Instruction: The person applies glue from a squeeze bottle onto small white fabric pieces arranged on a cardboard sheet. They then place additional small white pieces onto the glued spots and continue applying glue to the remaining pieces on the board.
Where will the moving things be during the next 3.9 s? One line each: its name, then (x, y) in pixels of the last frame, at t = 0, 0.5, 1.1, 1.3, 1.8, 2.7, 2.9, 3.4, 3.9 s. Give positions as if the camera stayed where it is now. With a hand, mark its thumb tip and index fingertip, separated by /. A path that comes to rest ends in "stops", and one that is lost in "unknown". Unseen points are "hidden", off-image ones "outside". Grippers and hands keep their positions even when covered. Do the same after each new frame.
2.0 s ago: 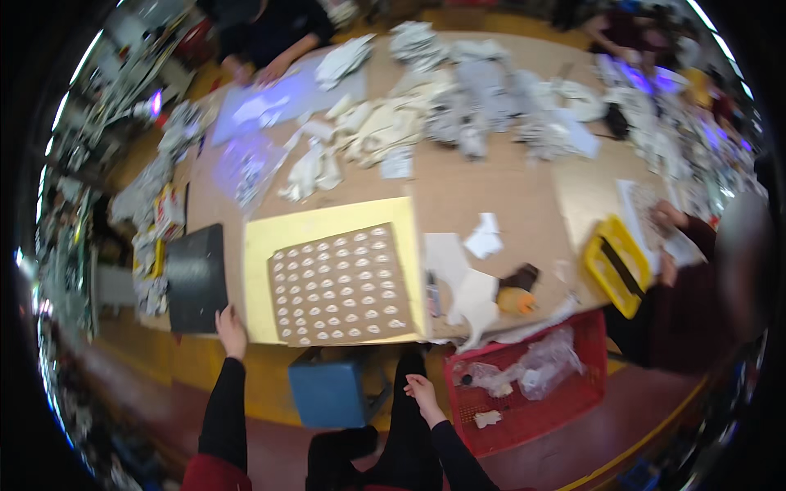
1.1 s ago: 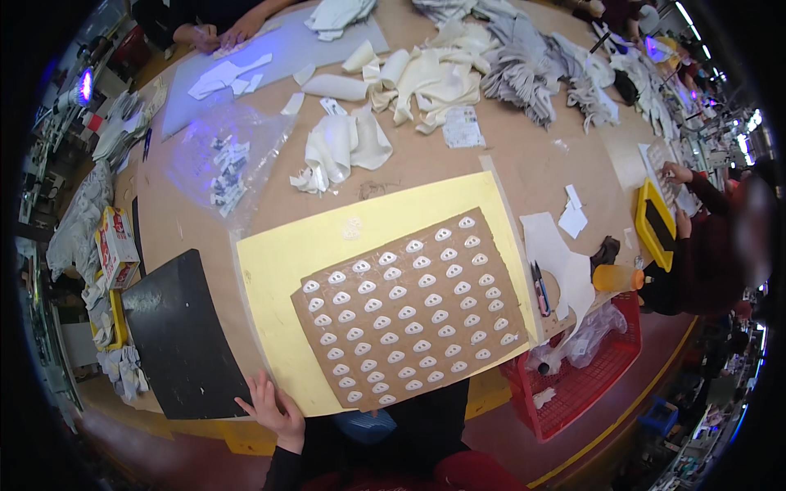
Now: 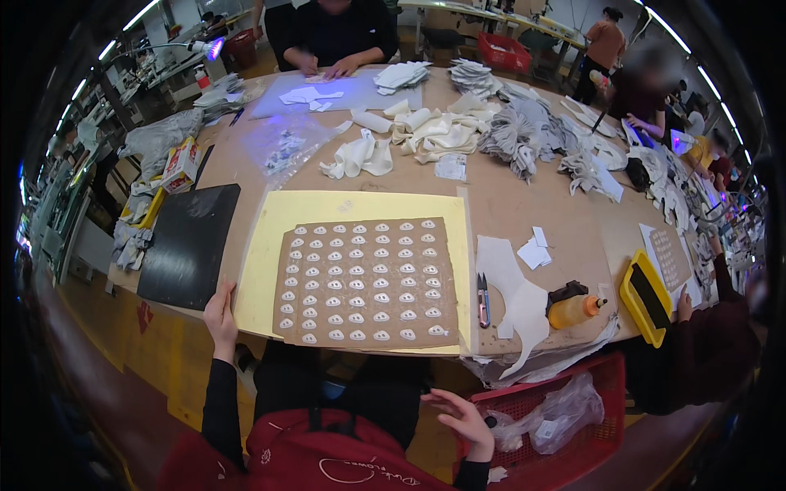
roll of masking tape: hidden hidden hidden hidden (720, 404) (381, 294) (383, 290) (408, 280) (408, 268)
left hand: (226, 294)/(225, 278) (200, 313)/(196, 296) (185, 258)/(187, 239) (181, 262)/(186, 244) (273, 295)/(282, 275) (364, 317)/(384, 293) (369, 299)/(383, 284) (392, 305)/(400, 291) (398, 314)/(400, 307)
right hand: (438, 418)/(433, 390) (511, 450)/(527, 428) (572, 444)/(607, 420) (639, 429)/(669, 450) (675, 385)/(688, 383) (399, 335)/(435, 301) (386, 322)/(422, 283) (393, 324)/(412, 295) (406, 319)/(435, 303)

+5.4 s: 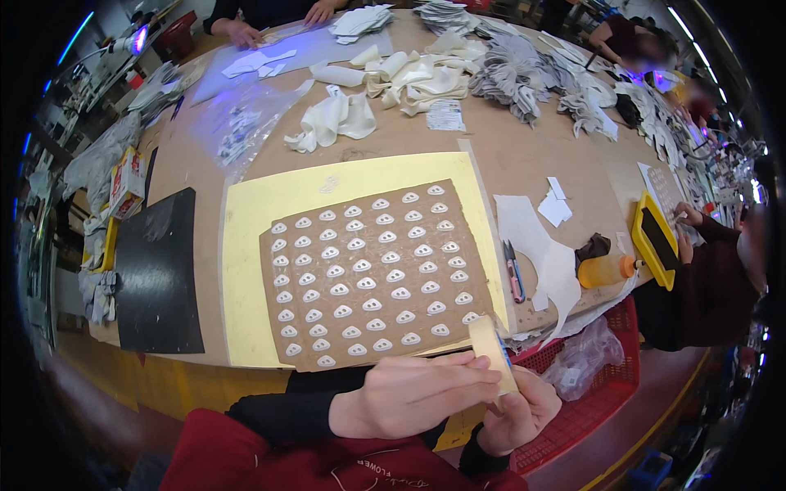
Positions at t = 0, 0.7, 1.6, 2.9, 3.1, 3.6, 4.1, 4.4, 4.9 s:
roll of masking tape: (494, 360) (538, 152) (537, 159) stops
small piece of masking tape: hidden (387, 192) (430, 286) (414, 183) (412, 183) (426, 184) (459, 171) (489, 163) (440, 181)
left hand: (468, 390)/(489, 382) (330, 181)/(375, 202) (402, 282)/(424, 278) (390, 186)/(406, 180) (393, 189)/(407, 182) (397, 191)/(410, 185) (403, 184)/(416, 185) (400, 188)/(413, 185) (386, 204)/(413, 185)
right hand: (503, 395)/(494, 377) (477, 164)/(480, 135) (433, 297)/(436, 283) (429, 188)/(422, 177) (429, 188)/(420, 177) (438, 189)/(431, 179) (462, 174)/(462, 172) (487, 166)/(490, 158) (444, 183)/(443, 176)

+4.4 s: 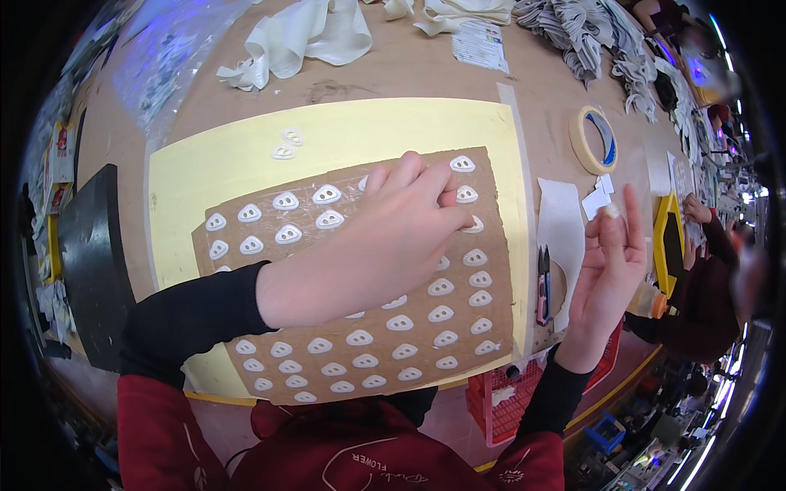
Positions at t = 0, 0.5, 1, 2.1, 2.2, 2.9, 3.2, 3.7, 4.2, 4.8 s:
small piece of masking tape: (610, 211) (521, 233) (492, 261) (550, 321) (570, 331) (644, 391) (628, 391) (618, 398) (417, 226) (414, 220)
left hand: (434, 232)/(461, 225) (400, 265)/(465, 235) (401, 266)/(459, 239) (401, 283)/(459, 265) (403, 291)/(459, 270) (164, 385)/(144, 340) (200, 434)/(191, 397) (108, 376)/(104, 350) (407, 176)/(442, 119) (434, 189)/(490, 152)
right hand: (607, 219)/(612, 198) (528, 238)/(531, 226) (501, 261)/(492, 244) (540, 316)/(548, 309) (562, 328)/(571, 320) (643, 391)/(652, 382) (630, 390)/(636, 381) (612, 402)/(624, 400) (441, 241)/(437, 230) (440, 233)/(430, 222)

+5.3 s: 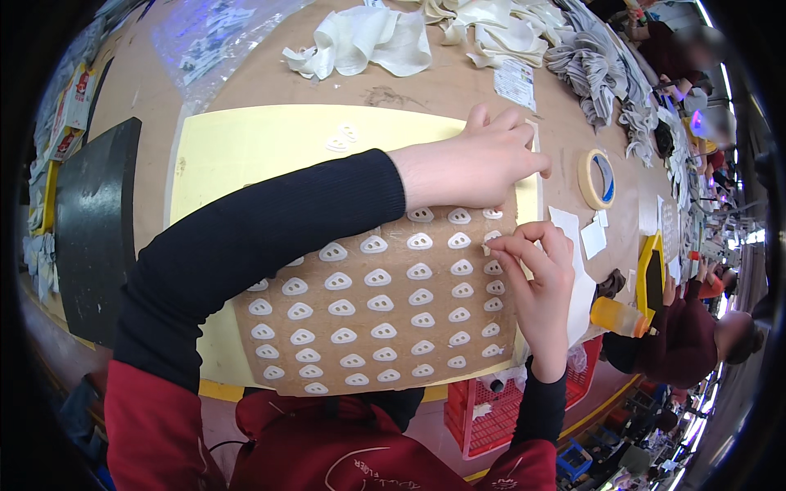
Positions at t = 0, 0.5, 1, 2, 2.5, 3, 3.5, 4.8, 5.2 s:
small piece of masking tape: (486, 249) (495, 251) (503, 279) (587, 351) (619, 372) (627, 370) (628, 370) (638, 309) (513, 216)
left hand: (498, 191)/(541, 172) (475, 199)/(496, 206) (477, 164)/(516, 153) (529, 195)/(576, 170) (538, 209)/(595, 195) (545, 241)/(573, 250) (533, 239)/(556, 247) (559, 110)/(608, 79) (444, 228)/(482, 230)
right hand: (503, 255)/(501, 244) (511, 258)/(510, 247) (514, 284)/(516, 273) (588, 352)/(596, 345) (616, 374)/(623, 370) (623, 371)/(627, 368) (625, 371)/(629, 368) (636, 310)/(643, 293) (520, 226)/(522, 219)

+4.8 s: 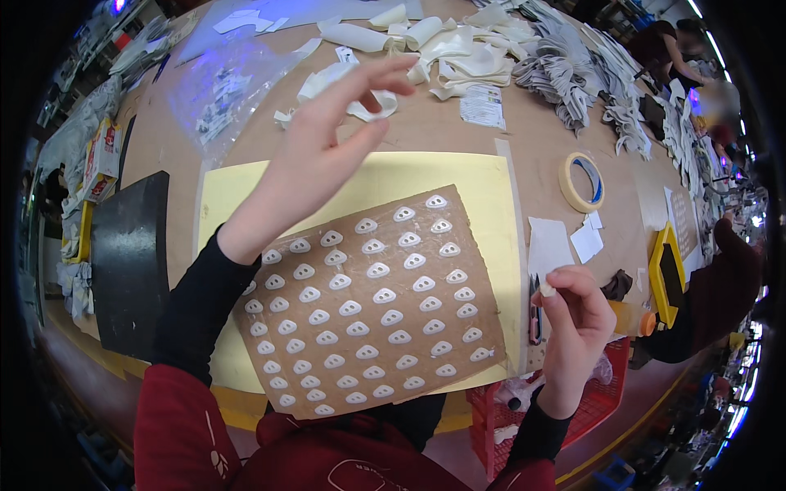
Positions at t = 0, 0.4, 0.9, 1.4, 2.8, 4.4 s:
brown cardboard sheet with white pieces: (366, 307) (366, 307) (366, 307) (366, 307) (375, 305) (369, 289)
small piece of masking tape: (545, 288) (437, 226) (424, 227) (436, 225) (510, 278) hidden
left hand: (383, 142)/(420, 102) (371, 240)/(398, 238) (378, 239)/(399, 234) (378, 241)/(405, 234) (203, 336)/(201, 295) (154, 304)/(203, 292)
right hand: (544, 291)/(548, 272) (442, 233)/(445, 227) (431, 232)/(434, 225) (442, 232)/(446, 225) (517, 280)/(514, 278) (644, 383)/(663, 370)

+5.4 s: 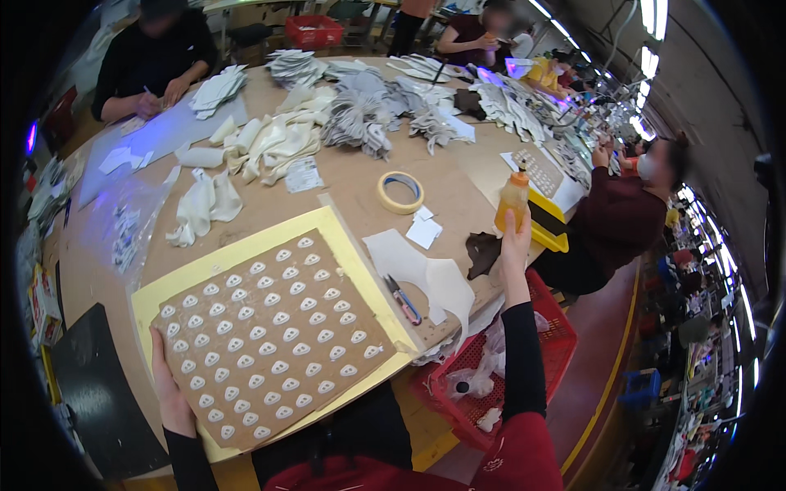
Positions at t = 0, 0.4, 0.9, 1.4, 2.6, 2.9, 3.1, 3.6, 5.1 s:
brown cardboard sheet with white pieces: (270, 340) (266, 334) (249, 342) (237, 331) (242, 337) (242, 347) (242, 354) (235, 337) hidden
orange glue squeeze bottle: (512, 204) (522, 192) (503, 226) (420, 191) (433, 199) (454, 205) (459, 211) (437, 206) (405, 184)
left hand: (159, 322)/(188, 311) (146, 325)/(182, 307) (130, 328)/(161, 311) (124, 313)/(149, 293) (141, 308)/(167, 301) (136, 323)/(163, 313) (134, 331)/(162, 320) (127, 322)/(154, 309) unknown
right hand: (513, 210)/(523, 201) (523, 203)/(547, 188) (471, 218)/(475, 191) (321, 169)/(331, 162) (323, 173)/(342, 162) (347, 193)/(371, 171) (357, 205)/(381, 180) (315, 210)/(336, 172) (291, 162)/(301, 161)

